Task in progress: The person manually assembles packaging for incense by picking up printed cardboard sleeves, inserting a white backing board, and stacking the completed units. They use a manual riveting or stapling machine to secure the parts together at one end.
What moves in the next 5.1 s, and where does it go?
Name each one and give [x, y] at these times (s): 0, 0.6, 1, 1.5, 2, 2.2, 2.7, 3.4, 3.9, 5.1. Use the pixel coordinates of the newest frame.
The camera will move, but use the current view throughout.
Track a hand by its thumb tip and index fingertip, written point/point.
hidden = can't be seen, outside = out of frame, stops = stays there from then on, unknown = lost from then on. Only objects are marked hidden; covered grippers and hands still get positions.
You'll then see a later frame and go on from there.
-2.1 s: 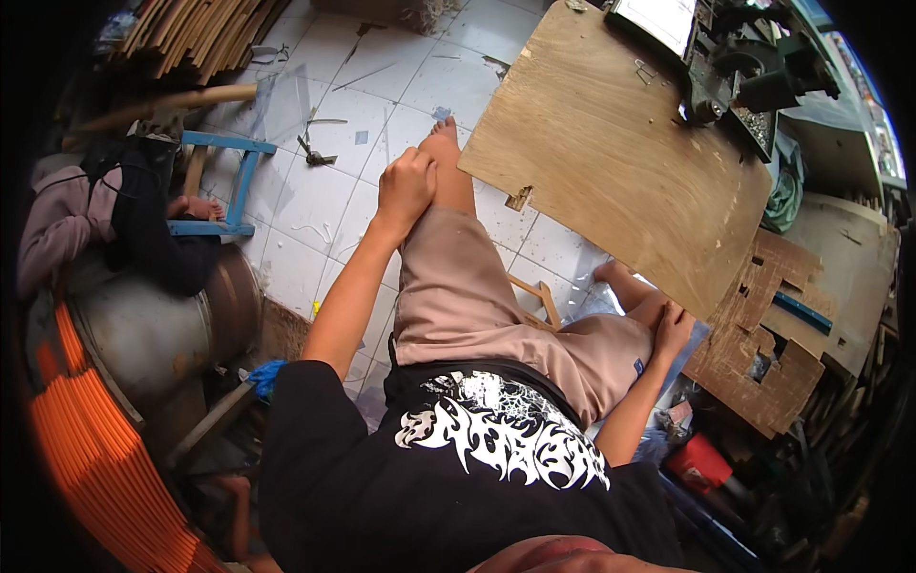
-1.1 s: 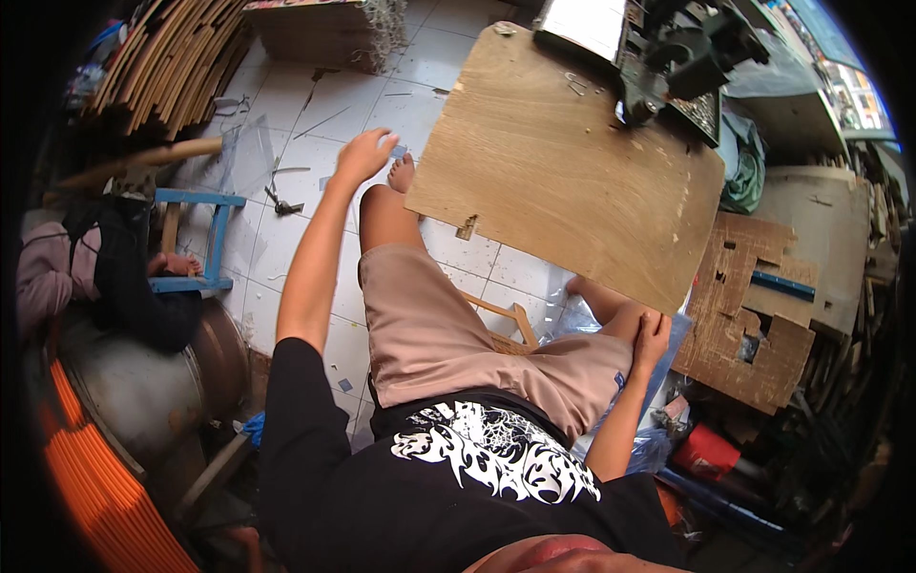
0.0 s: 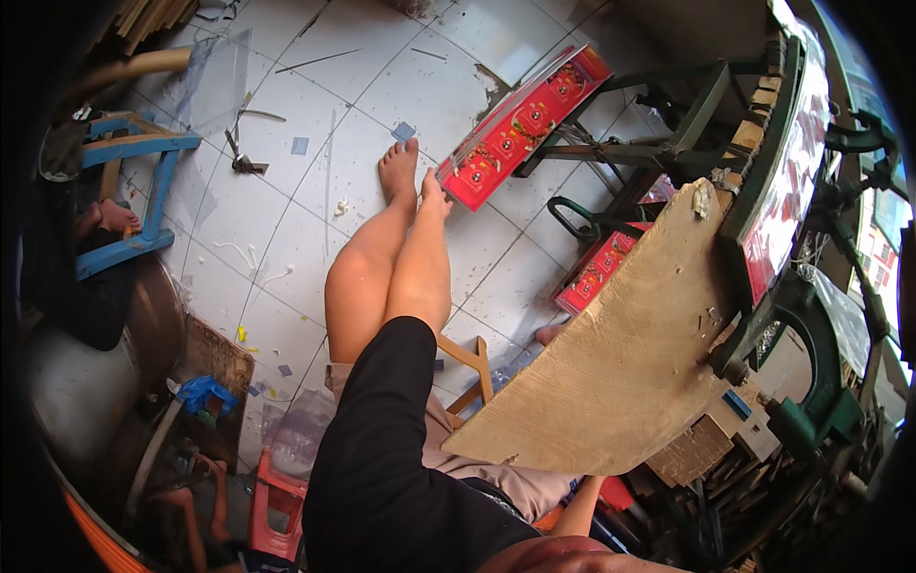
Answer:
stack of red printed cardboard sleeves: [524, 123] [524, 125] [523, 118] [554, 106] [406, 12] [428, 83] [693, 529] [682, 449] [669, 436] [653, 373]
left hand: [433, 174]/[436, 176] [455, 177]/[449, 176] [489, 178]/[483, 169] [508, 127]/[501, 119] [256, 271]/[259, 186] [285, 501]/[234, 394] [536, 525]/[561, 491] [631, 473]/[657, 181] [637, 298]/[625, 271] [589, 273]/[591, 259]

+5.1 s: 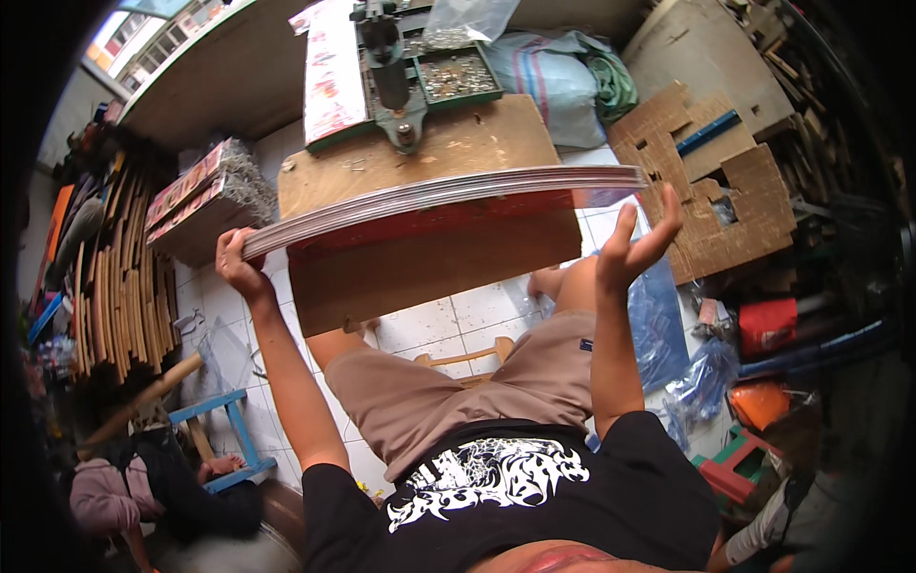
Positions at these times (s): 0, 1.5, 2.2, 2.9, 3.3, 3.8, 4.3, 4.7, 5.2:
stack of red printed cardboard sleeves: [444, 201] [453, 228] [454, 228] [453, 229] [452, 231] [448, 213] [426, 195] stops
left hand: [237, 232]/[243, 229] [229, 265]/[236, 258] [228, 266]/[236, 257] [229, 267]/[237, 259] [230, 269]/[238, 261] [239, 248]/[249, 242] [233, 228]/[255, 208] [236, 238]/[257, 216] [250, 189]/[264, 219]
right hand: [628, 208]/[654, 189] [612, 208]/[613, 191] [609, 213]/[610, 202] [611, 216]/[615, 204] [611, 214]/[620, 207] [634, 197]/[647, 167] [659, 160]/[624, 139] [654, 159]/[623, 144] [598, 97]/[601, 130]

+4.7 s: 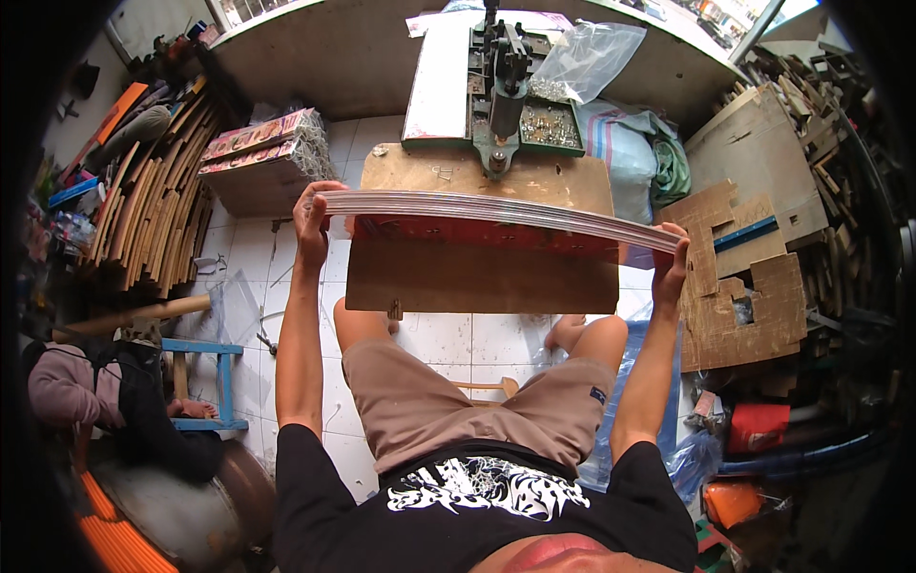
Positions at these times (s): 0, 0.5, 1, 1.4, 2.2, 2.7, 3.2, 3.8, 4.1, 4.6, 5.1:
left hand: [316, 195]/[337, 185] [334, 160]/[335, 193] [343, 177]/[335, 199] [351, 157]/[326, 151] [411, 131]/[409, 124] [407, 131]/[405, 125] [405, 115]/[405, 108] [438, 203]/[429, 194] stops
right hand: [692, 240]/[668, 222] [657, 177]/[651, 206] [635, 191]/[641, 214] [631, 189]/[650, 188] [556, 130]/[562, 120] [364, 558]/[347, 537] outside [518, 269]/[519, 202] [519, 274]/[517, 204] [537, 207]/[534, 179] [548, 138]/[546, 130]

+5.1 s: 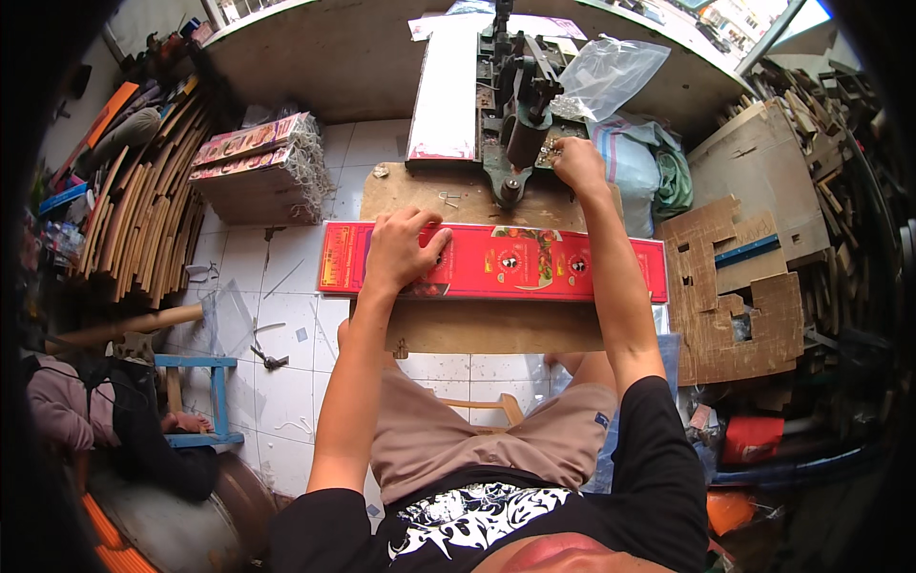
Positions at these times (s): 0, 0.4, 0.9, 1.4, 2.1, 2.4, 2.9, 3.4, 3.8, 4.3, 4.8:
right hand: [560, 155]/[558, 147] [563, 149]/[557, 145] [569, 138]/[565, 131] [569, 133]/[567, 127] [575, 131]/[575, 130] [573, 131]/[576, 129] [561, 140]/[565, 134] [529, 171]/[531, 166] [522, 177]/[522, 169] stops

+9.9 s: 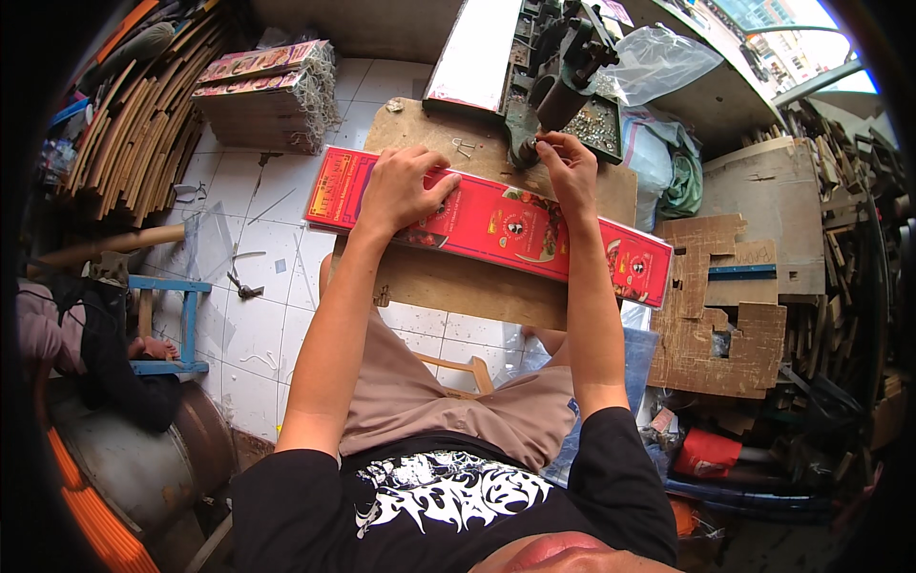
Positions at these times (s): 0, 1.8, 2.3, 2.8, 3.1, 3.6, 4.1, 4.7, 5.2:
right hand: [539, 143]/[540, 137] [540, 144]/[540, 139] [540, 143]/[541, 139] [540, 143]/[542, 137] [540, 143]/[542, 137] [567, 138]/[564, 133] [611, 136]/[623, 133] [661, 162]/[659, 154] [626, 205]/[629, 202]

